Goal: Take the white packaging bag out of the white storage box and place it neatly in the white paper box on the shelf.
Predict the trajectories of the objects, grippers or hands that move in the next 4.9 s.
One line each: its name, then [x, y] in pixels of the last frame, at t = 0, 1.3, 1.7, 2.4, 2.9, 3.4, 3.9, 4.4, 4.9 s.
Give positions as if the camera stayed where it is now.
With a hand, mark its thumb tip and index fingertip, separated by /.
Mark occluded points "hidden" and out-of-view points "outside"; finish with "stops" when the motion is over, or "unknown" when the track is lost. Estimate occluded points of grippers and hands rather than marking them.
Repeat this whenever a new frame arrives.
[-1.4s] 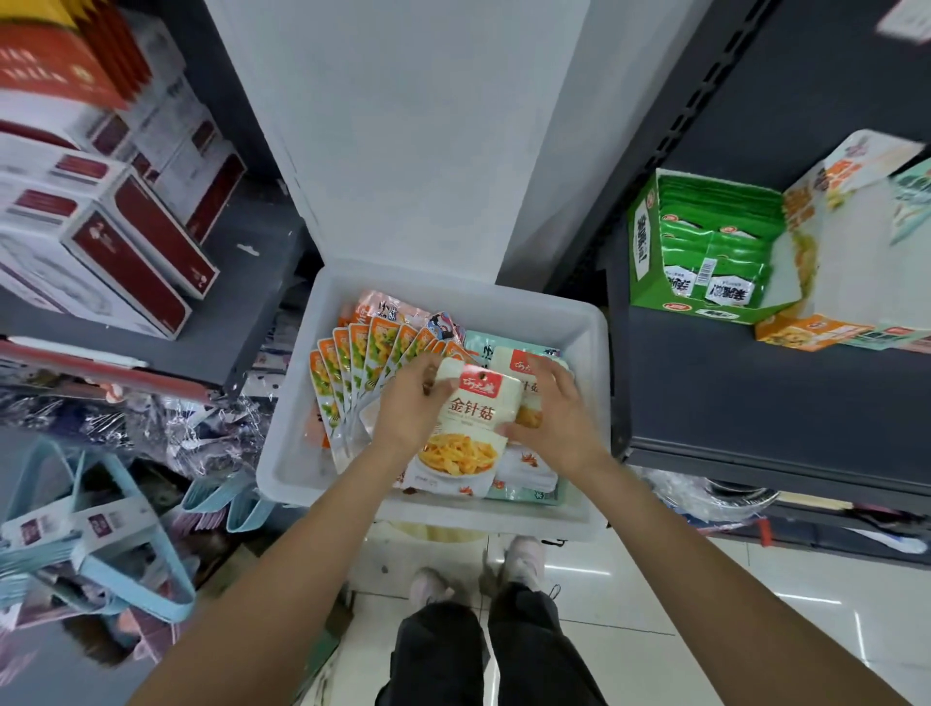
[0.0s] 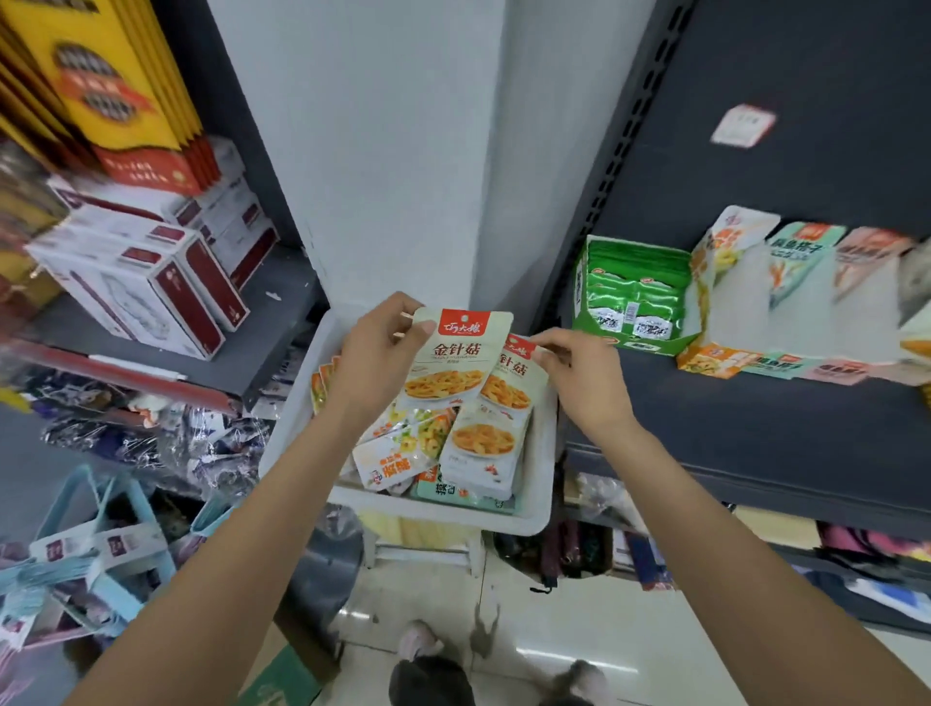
white enoki mushroom snack pouch: [454, 358] outside outside outside outside outside outside outside hidden
white enoki mushroom snack pouch: [512, 381] outside outside outside outside outside outside outside outside
left hand: [430, 318]/[430, 325] outside outside outside outside outside outside outside outside
right hand: [539, 349]/[523, 343] outside outside outside outside outside outside outside outside

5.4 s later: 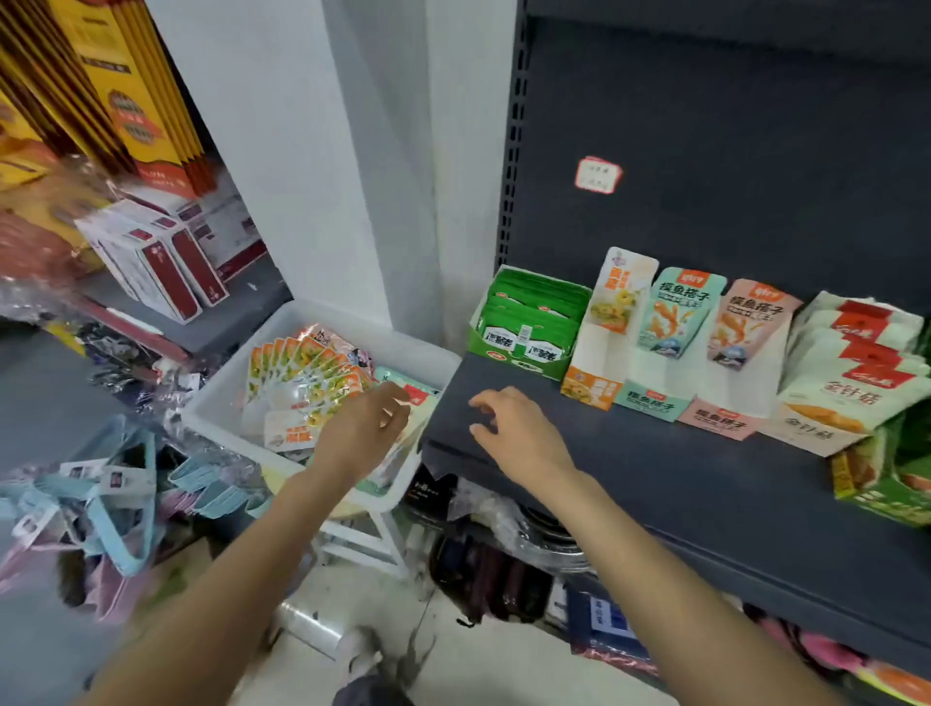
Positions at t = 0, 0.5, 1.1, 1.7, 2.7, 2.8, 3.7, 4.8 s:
white enoki mushroom snack pouch: [407, 422] [407, 422] [384, 420] [368, 418] [304, 396] [302, 397] [444, 352] [863, 275]
white enoki mushroom snack pouch: hidden hidden hidden [398, 405] [355, 412] [350, 414] [513, 364] outside
left hand: [403, 406]/[409, 397] [310, 386]/[316, 358] [323, 418]/[339, 384] [346, 411]/[347, 410] [283, 390]/[283, 379] [281, 391]/[280, 379] [435, 315]/[440, 305] [865, 215]/[865, 222]
right hand: [472, 420]/[468, 396] [353, 405]/[377, 382] [344, 430]/[391, 400] [338, 427]/[377, 396] [352, 421]/[389, 386] [355, 411]/[391, 383] [547, 357]/[542, 350] outside

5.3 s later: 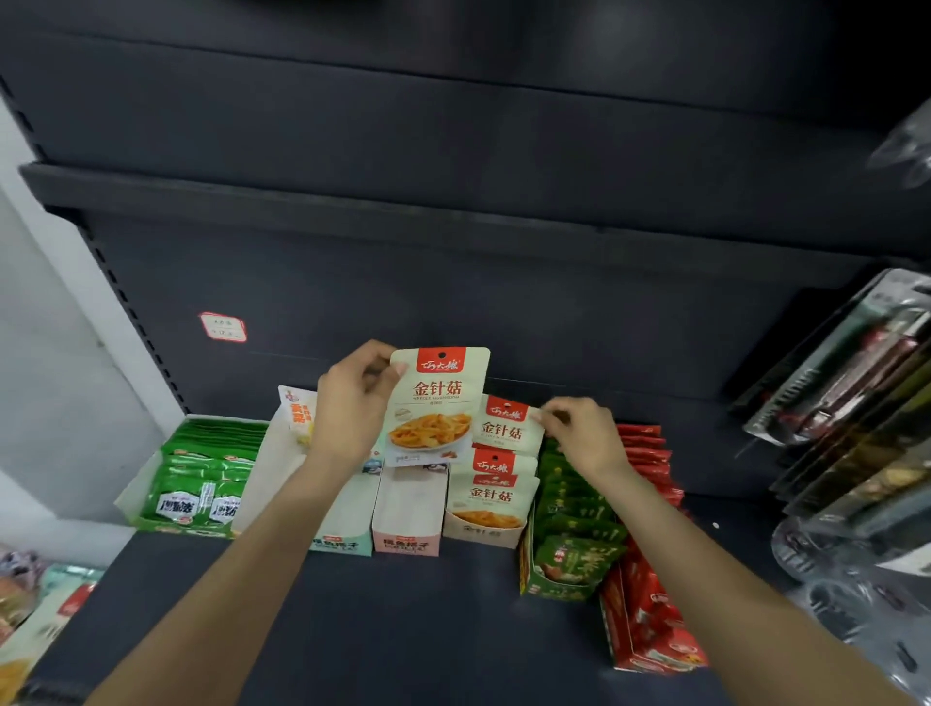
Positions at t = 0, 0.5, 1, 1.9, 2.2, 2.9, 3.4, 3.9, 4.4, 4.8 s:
white enoki mushroom snack pouch: [435, 406] [417, 399] [413, 357] [496, 435] [493, 428] hidden hidden hidden hidden hidden
pair of white enoki mushroom snack pouches: [41, 640] [41, 640] [41, 640] [41, 640] [41, 640] [41, 640] [41, 640] [41, 640] [41, 640] outside
left hand: [400, 360]/[406, 364] [381, 353]/[388, 358] [370, 337]/[377, 340] [467, 411]/[470, 412] [461, 421]/[468, 418] [309, 492]/[319, 473] outside outside outside outside
right hand: [536, 412]/[531, 415] [525, 423]/[515, 404] [504, 444]/[499, 440] [534, 431]/[532, 417] [532, 432]/[522, 427] [373, 508]/[366, 479] [67, 692]/[82, 651] outside outside/[21, 632] outside/[29, 633]

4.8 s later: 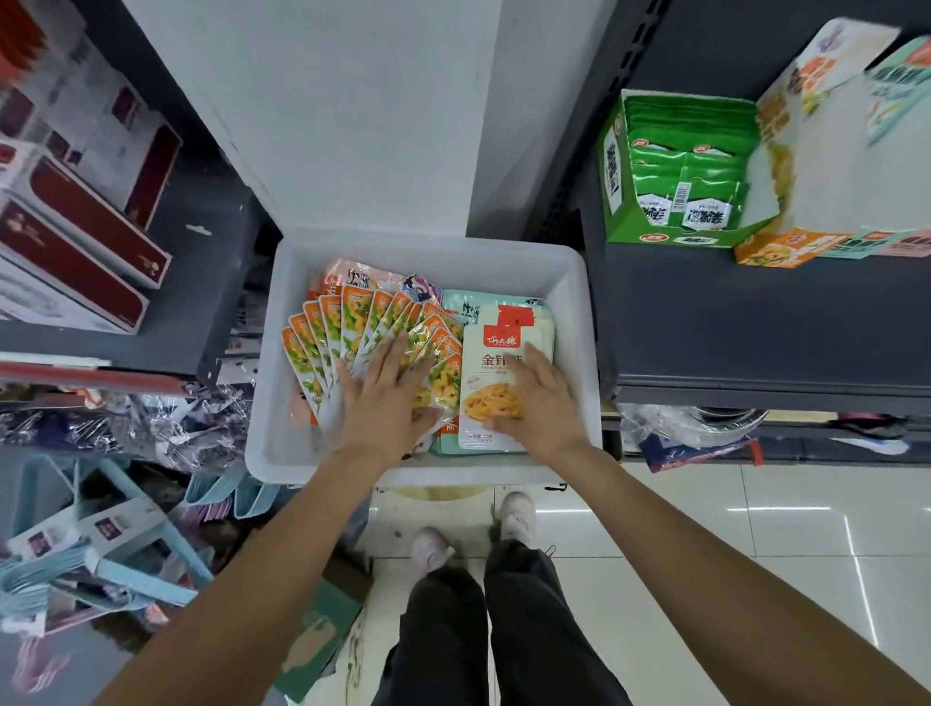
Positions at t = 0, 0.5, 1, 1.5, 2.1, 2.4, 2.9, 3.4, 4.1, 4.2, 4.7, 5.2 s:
pair of white enoki mushroom snack pouches: [496, 387] [487, 388] [486, 382] [553, 303] outside outside outside outside outside outside outside outside
left hand: [438, 402]/[431, 348] [446, 400]/[446, 350] [457, 409]/[442, 348] [491, 284]/[508, 232] outside outside outside outside outside outside outside outside
right hand: [485, 414]/[509, 345] [478, 418]/[510, 335] [515, 371]/[530, 336] [600, 288]/[609, 274] outside outside outside outside outside outside outside outside

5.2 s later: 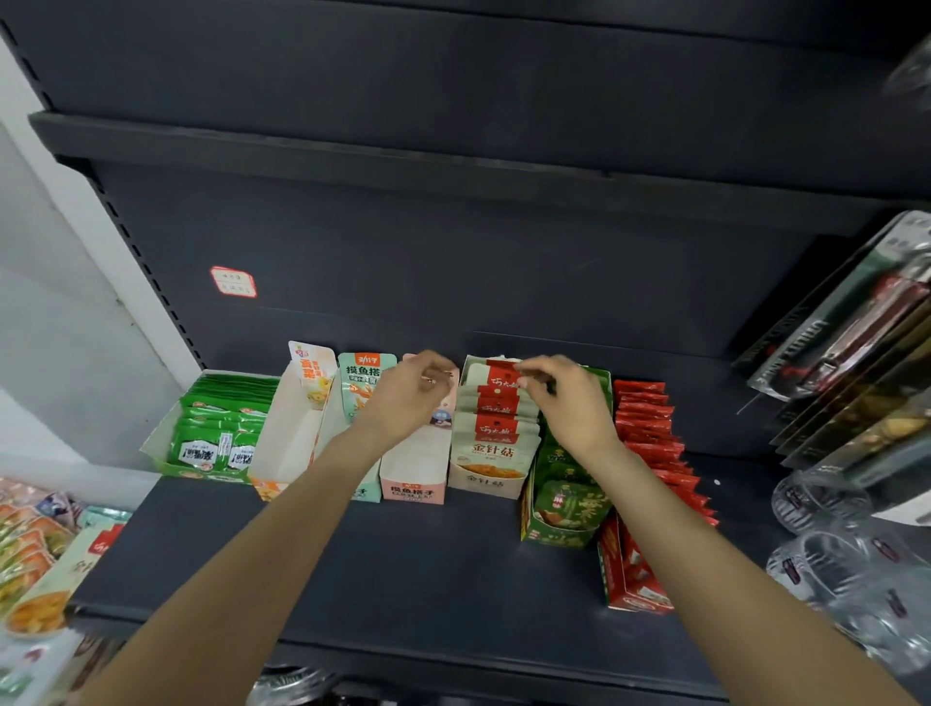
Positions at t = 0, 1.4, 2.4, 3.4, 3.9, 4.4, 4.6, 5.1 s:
white enoki mushroom snack pouch: [61, 585] [61, 585] [22, 601] [55, 580] outside [198, 534] [317, 525] [466, 388]
white enoki mushroom snack pouch: hidden hidden hidden [44, 597] outside [66, 470] [178, 469] [341, 382]
left hand: [444, 375]/[453, 363] outside outside [42, 576]/[41, 573] outside [66, 427]/[52, 435] [156, 414]/[160, 417] [320, 335]/[322, 332]
right hand: [522, 377]/[515, 360] [0, 592]/[59, 529] [36, 586]/[66, 559] [69, 566]/[79, 564] [13, 529]/[31, 502] [246, 515]/[242, 514] [374, 507]/[367, 507] [537, 388]/[524, 394]

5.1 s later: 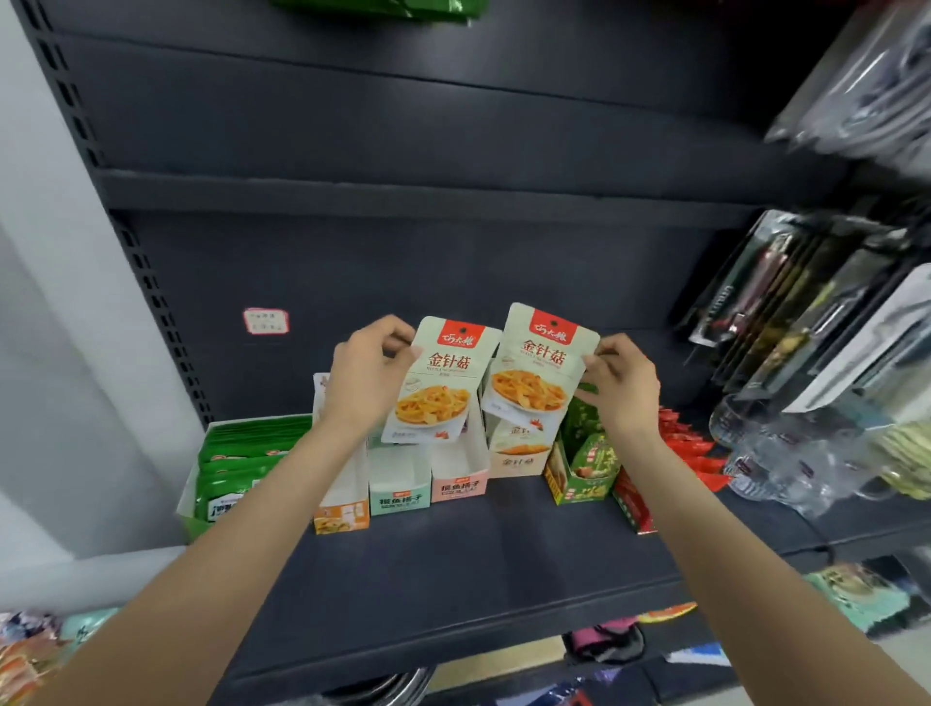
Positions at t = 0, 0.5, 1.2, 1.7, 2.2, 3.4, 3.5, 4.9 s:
white enoki mushroom snack pouch: [535, 367] [557, 334] [556, 339] [532, 373] [528, 388] [524, 366] [524, 366] hidden
white enoki mushroom snack pouch: [441, 380] [493, 360] [498, 350] [496, 346] [488, 350] [525, 390] [527, 388] hidden
left hand: [416, 343]/[418, 341] [466, 329]/[467, 330] [463, 325]/[465, 323] [459, 323]/[465, 320] [452, 327]/[451, 325] [493, 376]/[492, 374] [495, 369]/[494, 365] outside
right hand: [591, 355]/[589, 359] [593, 316]/[596, 317] [588, 319]/[592, 322] [554, 362]/[555, 363] [553, 370]/[542, 363] [550, 378]/[544, 370] [552, 372]/[548, 367] [170, 673]/[189, 627]

